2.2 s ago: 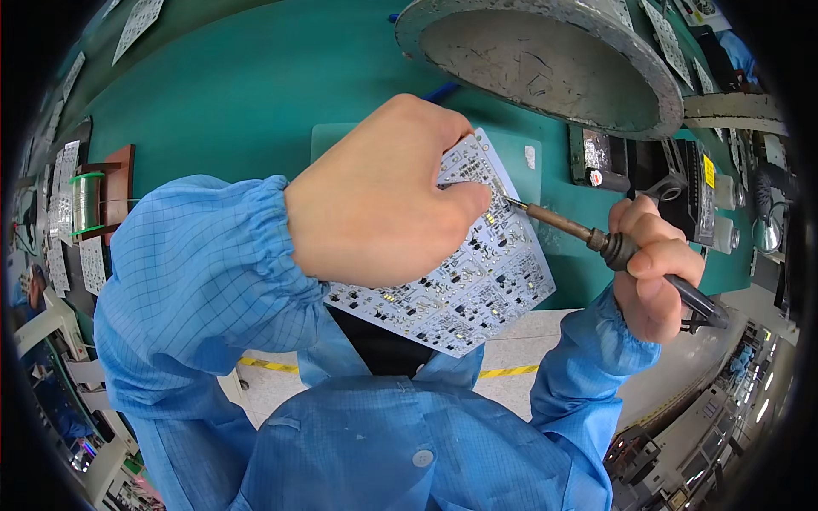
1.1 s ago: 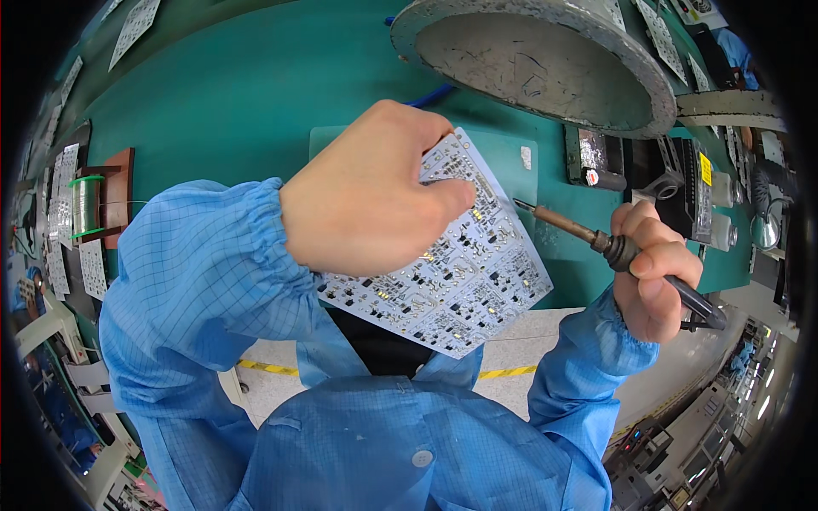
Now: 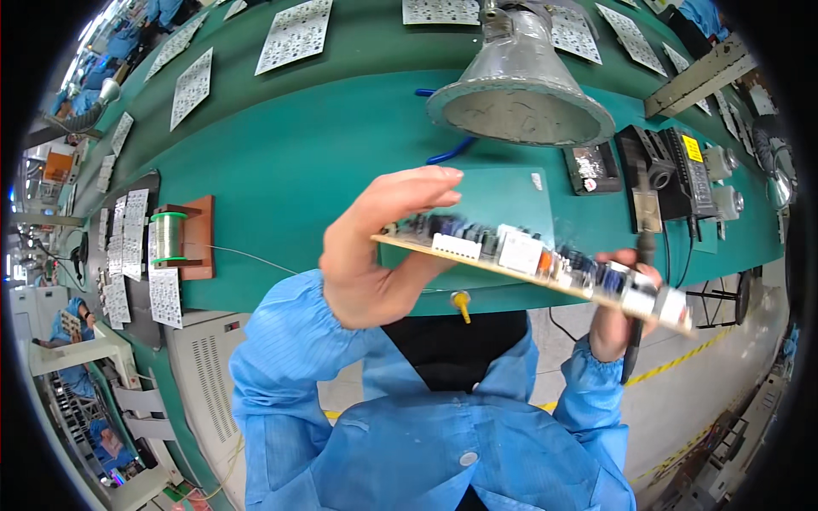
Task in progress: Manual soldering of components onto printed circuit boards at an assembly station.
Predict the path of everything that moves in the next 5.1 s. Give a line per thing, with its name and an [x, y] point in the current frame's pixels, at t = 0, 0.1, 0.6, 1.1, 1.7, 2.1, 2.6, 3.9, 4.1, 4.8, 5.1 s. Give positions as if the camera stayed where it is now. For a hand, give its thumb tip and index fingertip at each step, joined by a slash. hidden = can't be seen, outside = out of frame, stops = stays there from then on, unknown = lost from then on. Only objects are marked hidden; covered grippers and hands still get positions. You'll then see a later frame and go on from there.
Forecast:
soldering iron: [644, 255] [660, 258] [665, 276] [597, 306] [558, 271] [534, 269] [560, 239] [569, 233] [573, 233] [606, 316] [661, 302]
white circuit board panel: [530, 266] [528, 275] [504, 278] [498, 255] [461, 267] [459, 268] [461, 267] [464, 267] [464, 267] [496, 273] [517, 288]
left hand: [453, 245]/[442, 188] [444, 233]/[427, 169] [417, 227]/[395, 154] [434, 239]/[438, 212] [469, 214]/[474, 205] stops
right hand: [626, 289]/[638, 265] [629, 309]/[653, 278] [645, 309]/[628, 277] [563, 294]/[606, 262] [566, 314]/[568, 283] [538, 307]/[543, 282] [590, 259]/[571, 238] [603, 251]/[583, 230] [609, 252]/[589, 230] [588, 329]/[613, 277] [634, 331]/[629, 302]

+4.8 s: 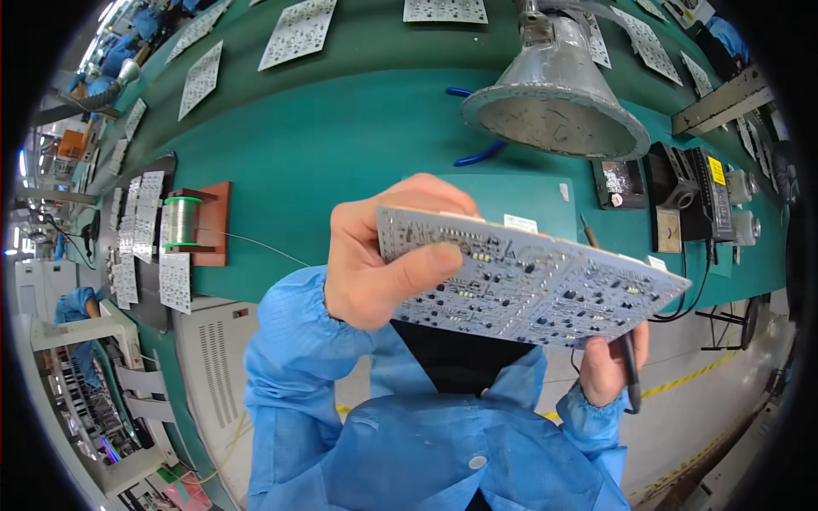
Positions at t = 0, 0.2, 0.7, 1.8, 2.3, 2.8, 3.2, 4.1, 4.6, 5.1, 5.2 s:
soldering iron: [622, 335] [677, 326] [689, 353] [588, 272] [593, 270] [584, 280] [590, 278] [568, 294] [583, 286] [585, 271] [587, 272]
white circuit board panel: [518, 281] [537, 298] [529, 314] [221, 119] [343, 197] [343, 197] [343, 197] [343, 197] [343, 197] [316, 151] [299, 120]
white circuit board panel: [201, 79] [201, 79] [201, 79] [201, 79] [201, 79] [181, 90] [240, 55] outside hidden hidden hidden
white circuit board panel: [298, 31] [298, 31] [298, 31] [298, 31] [298, 31] [298, 31] [298, 31] [583, 19] [619, 29] stops
white circuit board panel: [445, 10] [445, 10] [445, 10] [445, 10] [445, 10] [445, 10] [445, 10] [645, 20] [665, 52] stops
left hand: [453, 262]/[470, 224] [459, 257]/[458, 173] [447, 257]/[437, 166] [152, 164]/[138, 157] [263, 104]/[239, 105] [216, 93]/[200, 92] [248, 61]/[230, 63] [521, 34]/[513, 13] [409, 47]/[405, 8] [319, 187]/[332, 158] [299, 139]/[311, 117]
right hand: [605, 347]/[633, 296] [648, 352]/[646, 322] [658, 397]/[653, 327] [550, 299]/[579, 282] [562, 295]/[586, 278] [551, 304]/[574, 282] [558, 307]/[578, 282] [533, 307]/[561, 292] [545, 308]/[575, 291] [558, 296]/[578, 278] [560, 295]/[578, 277]

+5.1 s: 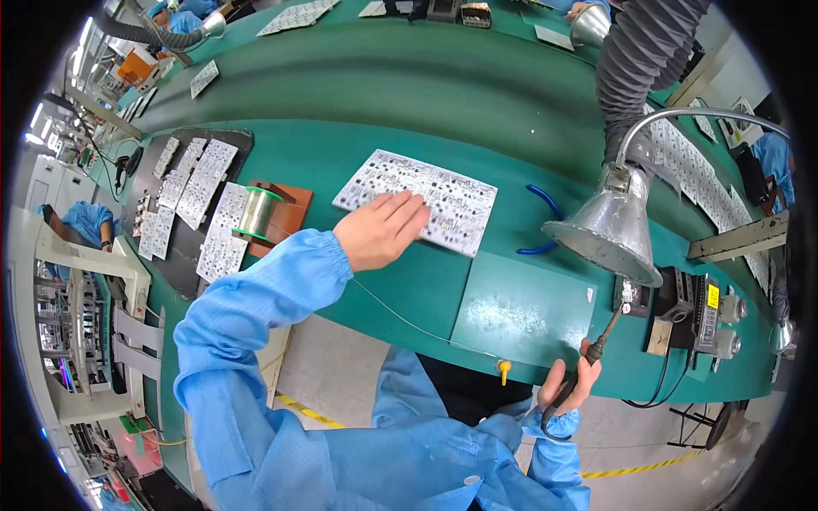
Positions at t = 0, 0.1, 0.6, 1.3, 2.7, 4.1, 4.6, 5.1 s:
soldering iron: [592, 354] [593, 355] [588, 354] [581, 364] [598, 337] [580, 360] [575, 363] [611, 358]
white circuit board panel: [419, 201] [416, 171] [371, 82] [433, 76] hidden hidden hidden hidden
white circuit board panel: hidden hidden hidden [640, 136] [542, 321] [536, 314] stops
thin solder wire: [394, 313] [394, 313] [394, 313] hidden [363, 275] [384, 297] [382, 295] [379, 283]
left hand: [408, 230]/[429, 210] [405, 183]/[422, 168] [392, 117]/[378, 86] [611, 139]/[603, 142] [462, 336]/[466, 328] [499, 355]/[503, 353] [501, 351]/[508, 346] [499, 333]/[506, 328]
right hand: [565, 367]/[586, 358] [567, 367]/[586, 357] [560, 365]/[581, 358] [547, 371]/[580, 366] [574, 358]/[589, 343] [586, 393]/[587, 369] [589, 374]/[584, 365] [619, 384]/[619, 363]

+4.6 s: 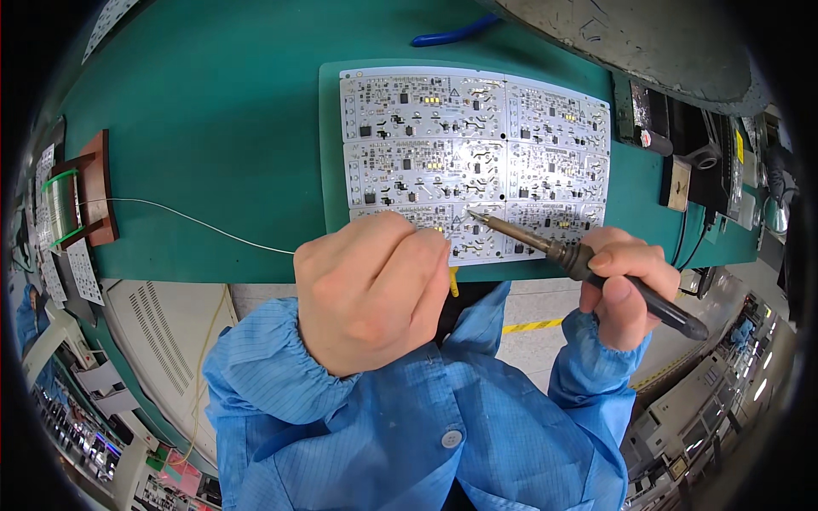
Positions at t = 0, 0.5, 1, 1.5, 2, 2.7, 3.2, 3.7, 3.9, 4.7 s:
soldering iron: [582, 262] [640, 240] [625, 234] [582, 268] [586, 222] [602, 207] [486, 219] [522, 247] [503, 295] [666, 243]
thin solder wire: [204, 225] [184, 214] [168, 201] [166, 204] [159, 205] [169, 209] [173, 213] [173, 211] [178, 212] [167, 214]
left hand: [424, 252]/[433, 245] [405, 224]/[413, 213] [366, 188]/[365, 179] [336, 183]/[330, 182] [330, 144]/[324, 151] [338, 194]/[326, 195] [344, 188]/[331, 189] [333, 225]/[323, 230] [334, 244]/[327, 250] [335, 242]/[325, 245]
right hand: [615, 291]/[599, 264] [660, 295]/[654, 251] [640, 289]/[642, 242] [610, 310]/[603, 278] [621, 282]/[611, 233] [578, 278]/[607, 228] [495, 273]/[497, 238] [521, 305]/[529, 272] [509, 342]/[516, 317] [656, 286]/[676, 250]

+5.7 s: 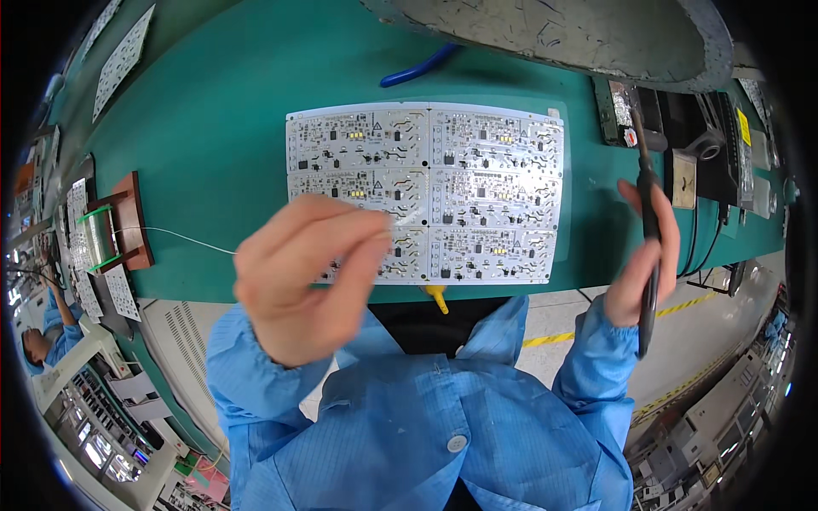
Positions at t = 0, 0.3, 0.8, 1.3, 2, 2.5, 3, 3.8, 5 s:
soldering iron: [648, 211] [578, 266] [549, 241] [686, 227] [632, 232] [617, 250] [618, 243] [622, 240] [613, 291]
thin solder wire: [189, 239] [213, 221] [213, 220] [196, 234] [243, 228] [265, 196] [269, 196] [272, 203] [255, 279]
left hand: [369, 238]/[380, 224] [413, 213]/[426, 209] [409, 206]/[422, 199] [382, 225]/[395, 211] [491, 286]/[515, 274] [481, 210]/[496, 202] [486, 205]/[499, 198] [489, 213]/[505, 204] [482, 264]/[505, 256]
right hand: [645, 244]/[655, 188] [594, 325]/[598, 277] [564, 278]/[565, 250] [663, 270]/[677, 228] [598, 298]/[637, 244] [631, 285]/[625, 258] [639, 271]/[629, 243] [649, 267]/[636, 242] [637, 326]/[628, 301]

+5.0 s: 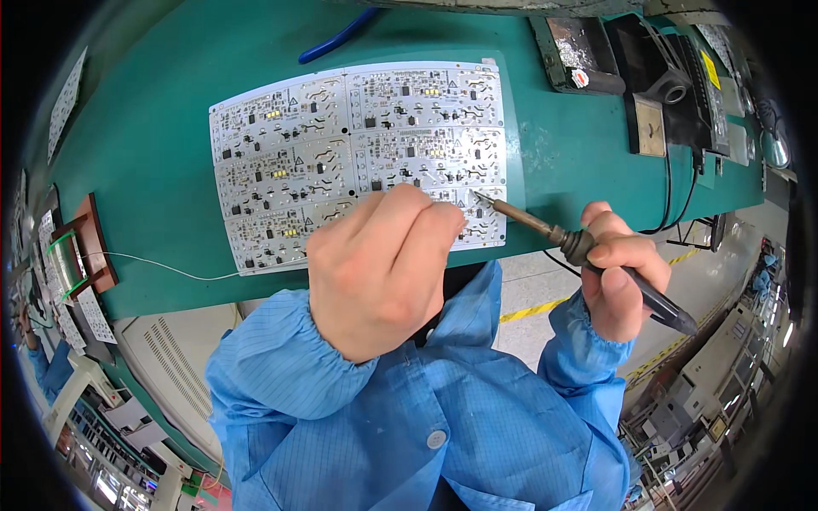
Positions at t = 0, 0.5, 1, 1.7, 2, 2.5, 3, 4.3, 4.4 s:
soldering iron: [579, 247] [582, 234] [598, 145] [631, 199] [629, 199] [635, 206] [630, 206] stops
white circuit board panel: [358, 164] [358, 164] [358, 164] [370, 265] [367, 259] [351, 248] [344, 241] [446, 283] [448, 281]
thin solder wire: [192, 276] [201, 266] [120, 297] stops
left hand: [424, 233]/[445, 220] [440, 225]/[456, 208] [192, 189]/[190, 176] [189, 262]/[163, 232] [196, 240]/[147, 207] [211, 230]/[145, 204] [202, 234]/[155, 206] [282, 273]/[189, 288] [282, 275]/[187, 294]
right hand: [613, 283]/[598, 256] [622, 262]/[600, 239] [567, 156]/[600, 119] [545, 287]/[632, 197] [545, 277]/[612, 206] [522, 276]/[618, 216] [507, 278]/[615, 221] [606, 269]/[629, 205] [607, 266]/[629, 203]

